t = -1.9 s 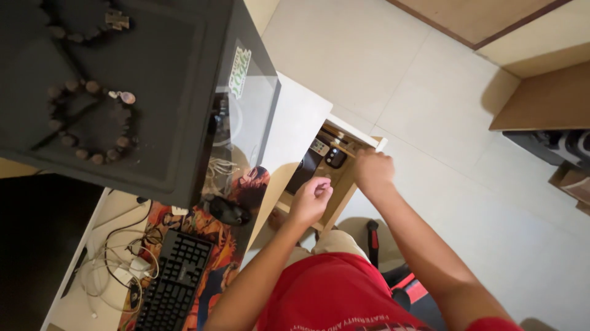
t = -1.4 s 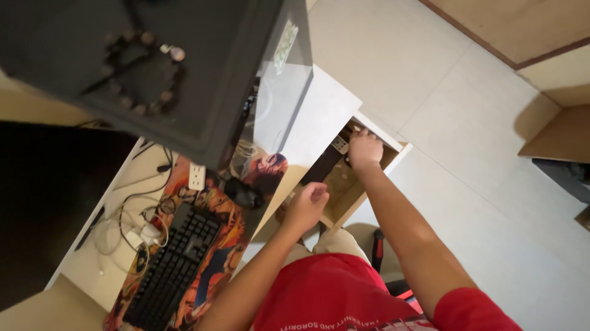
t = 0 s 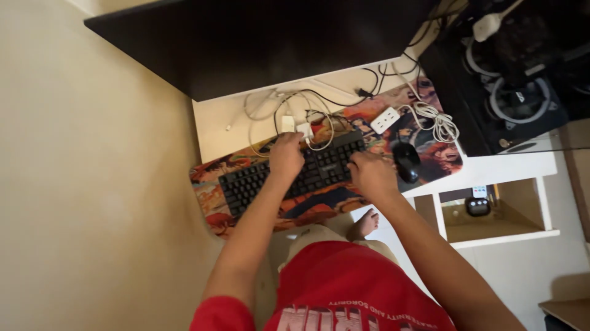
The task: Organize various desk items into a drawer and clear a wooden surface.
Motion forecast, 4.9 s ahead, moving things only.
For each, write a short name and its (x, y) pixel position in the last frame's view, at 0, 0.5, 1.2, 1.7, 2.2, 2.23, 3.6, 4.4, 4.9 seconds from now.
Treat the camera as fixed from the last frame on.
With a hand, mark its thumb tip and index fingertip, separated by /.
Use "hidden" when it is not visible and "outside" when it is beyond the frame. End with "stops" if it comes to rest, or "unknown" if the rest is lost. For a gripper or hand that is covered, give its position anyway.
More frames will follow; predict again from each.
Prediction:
white charger with white cable: (304, 131) (305, 137) (398, 131) (551, 160) (444, 158) (455, 173) (537, 230) (531, 236) (520, 224)
left hand: (298, 144)/(301, 136) (304, 140)/(311, 126) (410, 160)/(409, 122) outside (450, 173)/(475, 146) (460, 186)/(487, 159) (540, 240)/(589, 238) (532, 244)/(580, 245) (531, 237)/(530, 225)
right hand: (349, 166)/(354, 163) (368, 164)/(372, 158) (395, 146)/(440, 92) (409, 112)/(394, 103) (483, 219)/(472, 209) (496, 216)/(485, 207) (558, 261)/(558, 256) (576, 233)/(556, 218) (556, 233)/(563, 213)

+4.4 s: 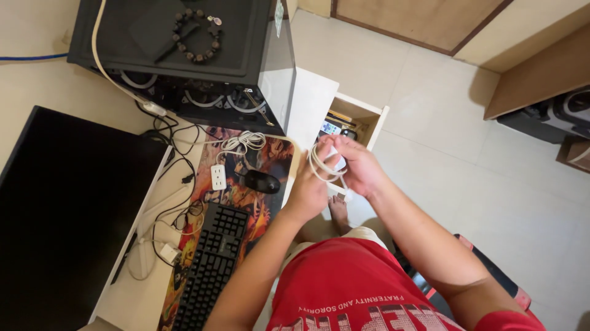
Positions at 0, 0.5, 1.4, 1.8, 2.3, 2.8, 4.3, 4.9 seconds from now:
white charger with white cable: (331, 162) (323, 159) (317, 164) (316, 156) (306, 156) (312, 159) (341, 149) (332, 170)
left hand: (326, 173)/(334, 152) (329, 164)/(327, 153) (302, 163)/(311, 152) (312, 154)/(310, 149) (304, 159)/(295, 150) (305, 160)/(298, 148) (329, 172)/(321, 167) (303, 186)/(303, 184)
right hand: (338, 138)/(325, 139) (327, 153)/(319, 136) (341, 160)/(336, 153) (339, 143)/(337, 144) (329, 156)/(326, 149) (333, 152)/(328, 152) (346, 145)/(353, 138) (332, 167)/(329, 162)

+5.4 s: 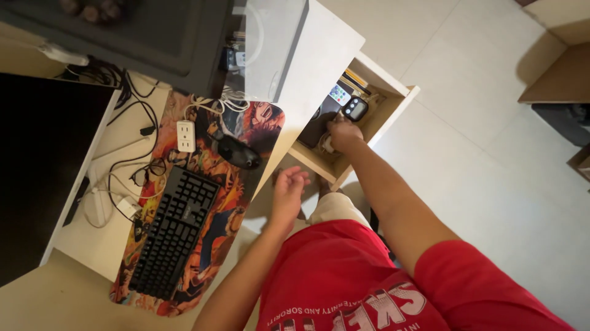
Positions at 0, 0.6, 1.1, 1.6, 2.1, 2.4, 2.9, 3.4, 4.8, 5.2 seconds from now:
white charger with cream cable: (128, 208) (128, 208) (128, 208) (124, 206) (132, 222) (140, 232) (295, 250) (391, 298) (347, 215) (353, 201)
left hand: (299, 177)/(299, 169) (283, 190)/(280, 180) (183, 224)/(183, 217) (142, 245)/(140, 240) (101, 265)/(77, 264) (82, 293)/(20, 301) (273, 323)/(262, 286) outside (365, 239)/(372, 254) (365, 242)/(359, 228)
right hand: (336, 138)/(329, 128) (334, 154)/(338, 151) (173, 220)/(172, 211) (120, 236)/(99, 223) (118, 251)/(98, 234) (121, 285)/(75, 263) (300, 312)/(286, 303) (366, 247)/(370, 212) (383, 200)/(373, 200) (365, 238)/(368, 232)

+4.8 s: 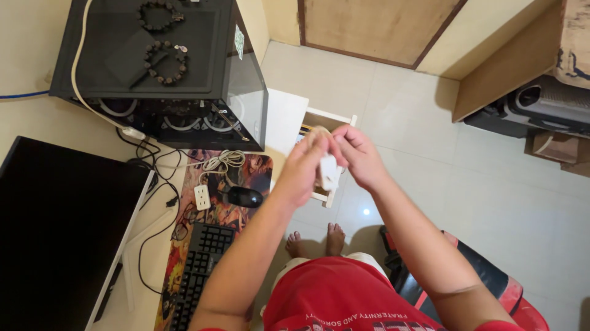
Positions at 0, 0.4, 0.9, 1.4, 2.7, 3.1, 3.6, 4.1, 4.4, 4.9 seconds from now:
white charger with cream cable: (326, 170) (327, 160) (294, 168) (308, 195) (304, 182) (310, 186) (313, 183) (307, 173) (308, 170) (320, 164)
left hand: (322, 136)/(332, 148) (330, 153)/(327, 153) (279, 129)/(286, 147) (329, 176)/(330, 176) (311, 153)/(310, 160) (305, 159)/(311, 162) (302, 158)/(306, 155) (288, 151)/(294, 149) (288, 157)/(295, 157) (294, 185)/(292, 181)
right hand: (337, 138)/(332, 142) (335, 162)/(335, 157) (322, 155)/(313, 164) (331, 166)/(333, 161) (316, 160)/(318, 157) (320, 146)/(320, 141) (312, 169)/(328, 163) (321, 173)/(320, 163) (308, 170)/(312, 154) (322, 161)/(314, 152)

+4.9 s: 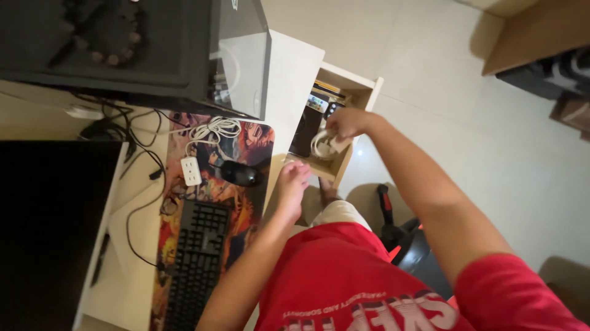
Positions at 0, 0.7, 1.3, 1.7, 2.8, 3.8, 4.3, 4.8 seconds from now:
black-framed eyeglasses: (172, 200) (172, 200) (172, 200) (172, 200) (174, 200) (410, 160) outside outside
left hand: (302, 170)/(299, 163) (306, 173)/(307, 169) (313, 183)/(313, 179) (269, 209)/(272, 202) (199, 276)/(201, 268) (420, 170)/(423, 147) outside outside
right hand: (337, 140)/(328, 126) (334, 123)/(332, 120) (335, 138)/(331, 132) (275, 197)/(282, 194) (172, 188)/(163, 182) (440, 174)/(442, 168) outside outside

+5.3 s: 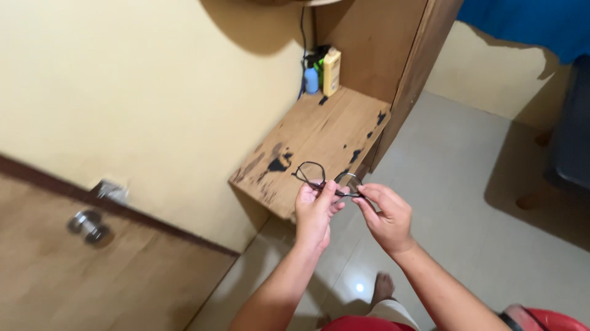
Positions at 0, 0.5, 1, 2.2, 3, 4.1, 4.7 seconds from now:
black-framed eyeglasses: (328, 180) (394, 20) outside outside hidden hidden hidden
left hand: (330, 183)/(328, 183) (380, 55)/(384, 54) (366, 28)/(361, 27) (351, 28)/(348, 28) (329, 196)/(326, 195) outside outside
right hand: (356, 200)/(362, 190) (420, 38)/(428, 29) outside outside (343, 173)/(339, 169) outside outside

